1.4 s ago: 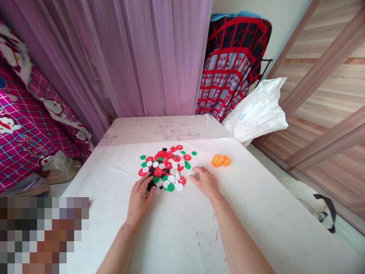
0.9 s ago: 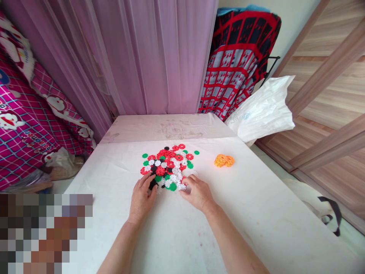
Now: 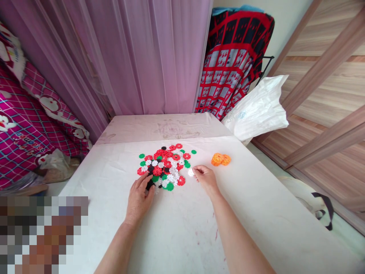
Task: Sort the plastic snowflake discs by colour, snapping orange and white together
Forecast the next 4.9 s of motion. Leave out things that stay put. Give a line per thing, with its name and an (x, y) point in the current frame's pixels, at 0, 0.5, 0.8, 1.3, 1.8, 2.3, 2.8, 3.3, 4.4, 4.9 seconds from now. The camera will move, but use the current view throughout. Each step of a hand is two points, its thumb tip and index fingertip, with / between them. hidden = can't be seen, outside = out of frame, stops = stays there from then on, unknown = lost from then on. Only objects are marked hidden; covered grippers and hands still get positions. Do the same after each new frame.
white snowflake disc: hidden hidden hidden (169, 178) (190, 167) (191, 172) (192, 172) (192, 172) hidden hidden
left hand: (152, 185)/(152, 176) (151, 185)/(152, 175) (151, 185)/(152, 175) (151, 184)/(153, 176) (152, 184)/(153, 176) (152, 185)/(153, 175) (152, 184)/(152, 175) (152, 185)/(153, 176) (163, 194)/(159, 177) (158, 186)/(155, 174)
right hand: (192, 169)/(191, 171) (191, 172)/(192, 168) (189, 173)/(188, 170) (169, 180)/(168, 176) (192, 168)/(190, 169) (195, 170)/(193, 172) (193, 175)/(193, 168) (191, 175)/(191, 171) (176, 185)/(177, 181) (174, 185)/(174, 181)

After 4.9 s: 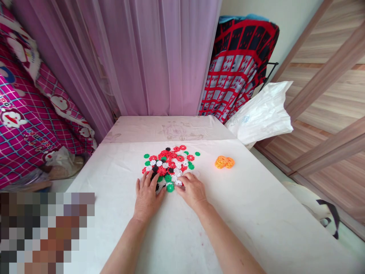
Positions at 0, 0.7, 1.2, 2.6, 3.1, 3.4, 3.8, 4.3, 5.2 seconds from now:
white snowflake disc: (179, 182) (196, 173) (196, 173) hidden hidden hidden hidden hidden hidden
white snowflake disc: hidden hidden hidden (178, 171) (195, 173) (195, 173) hidden hidden hidden
right hand: (178, 185)/(177, 182) (201, 170)/(201, 172) (201, 171)/(200, 172) (176, 175)/(178, 168) (194, 170)/(196, 167) (197, 174)/(198, 172) (196, 174)/(197, 172) stops

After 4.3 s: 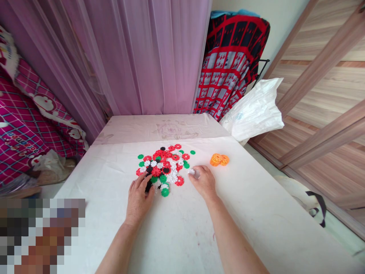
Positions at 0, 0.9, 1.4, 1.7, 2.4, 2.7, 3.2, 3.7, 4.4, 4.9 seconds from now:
white snowflake disc: hidden hidden hidden hidden (172, 185) (172, 184) (191, 174) (191, 172) hidden hidden
left hand: (152, 185)/(152, 175) (152, 185)/(152, 176) (161, 191)/(153, 174) (161, 192)/(152, 173) (157, 189)/(152, 173) (133, 183)/(129, 175) (136, 183)/(132, 176) stops
right hand: (191, 174)/(192, 170) (191, 173)/(192, 168) (165, 186)/(166, 185) (171, 183)/(169, 184) (175, 188)/(172, 185) (175, 188)/(171, 183) (194, 174)/(197, 167) (193, 174)/(194, 167) (192, 175)/(192, 168) (183, 178)/(181, 177)

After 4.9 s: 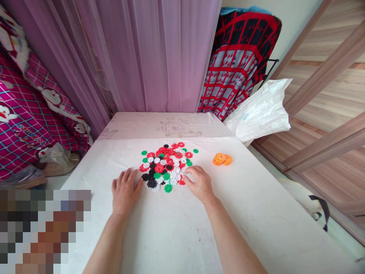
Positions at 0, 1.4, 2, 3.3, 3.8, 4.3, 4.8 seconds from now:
left hand: (139, 179)/(135, 171) (139, 179)/(136, 171) (140, 179)/(136, 171) (139, 179)/(136, 171) (140, 179)/(136, 171) (140, 179)/(136, 171) (152, 183)/(152, 171)
right hand: (186, 175)/(184, 175) (195, 171)/(198, 163) (195, 172)/(197, 163) (198, 170)/(201, 163) (195, 171)/(197, 164) (180, 175)/(176, 169) (169, 186)/(163, 183)

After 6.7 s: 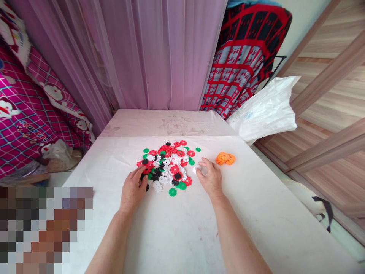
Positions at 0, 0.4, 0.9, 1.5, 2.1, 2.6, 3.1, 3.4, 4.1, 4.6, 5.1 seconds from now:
white snowflake disc: hidden hidden hidden hidden hidden hidden hidden (173, 182) (198, 167) (195, 170) (191, 176)
right hand: (199, 168)/(200, 159) (180, 177)/(175, 176) (184, 179)/(180, 178) (178, 176)/(177, 175) (183, 176)/(178, 175) (172, 184)/(170, 180) (172, 184)/(171, 180) (173, 180)/(172, 181) (201, 163)/(202, 166) (199, 167)/(200, 163) (189, 180)/(191, 176)

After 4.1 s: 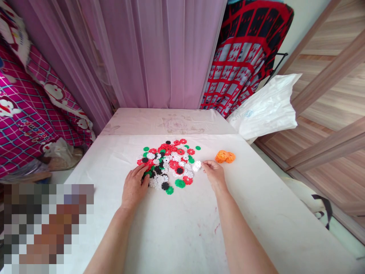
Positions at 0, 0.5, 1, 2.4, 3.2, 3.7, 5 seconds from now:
white snowflake disc: (197, 164) (195, 168) (191, 173) (196, 164) hidden hidden hidden
right hand: (200, 161)/(202, 164) (199, 165)/(200, 161) (189, 178)/(190, 174) (195, 169)/(198, 164) (195, 169)/(197, 168) (193, 166)/(197, 166) (174, 176)/(169, 169)

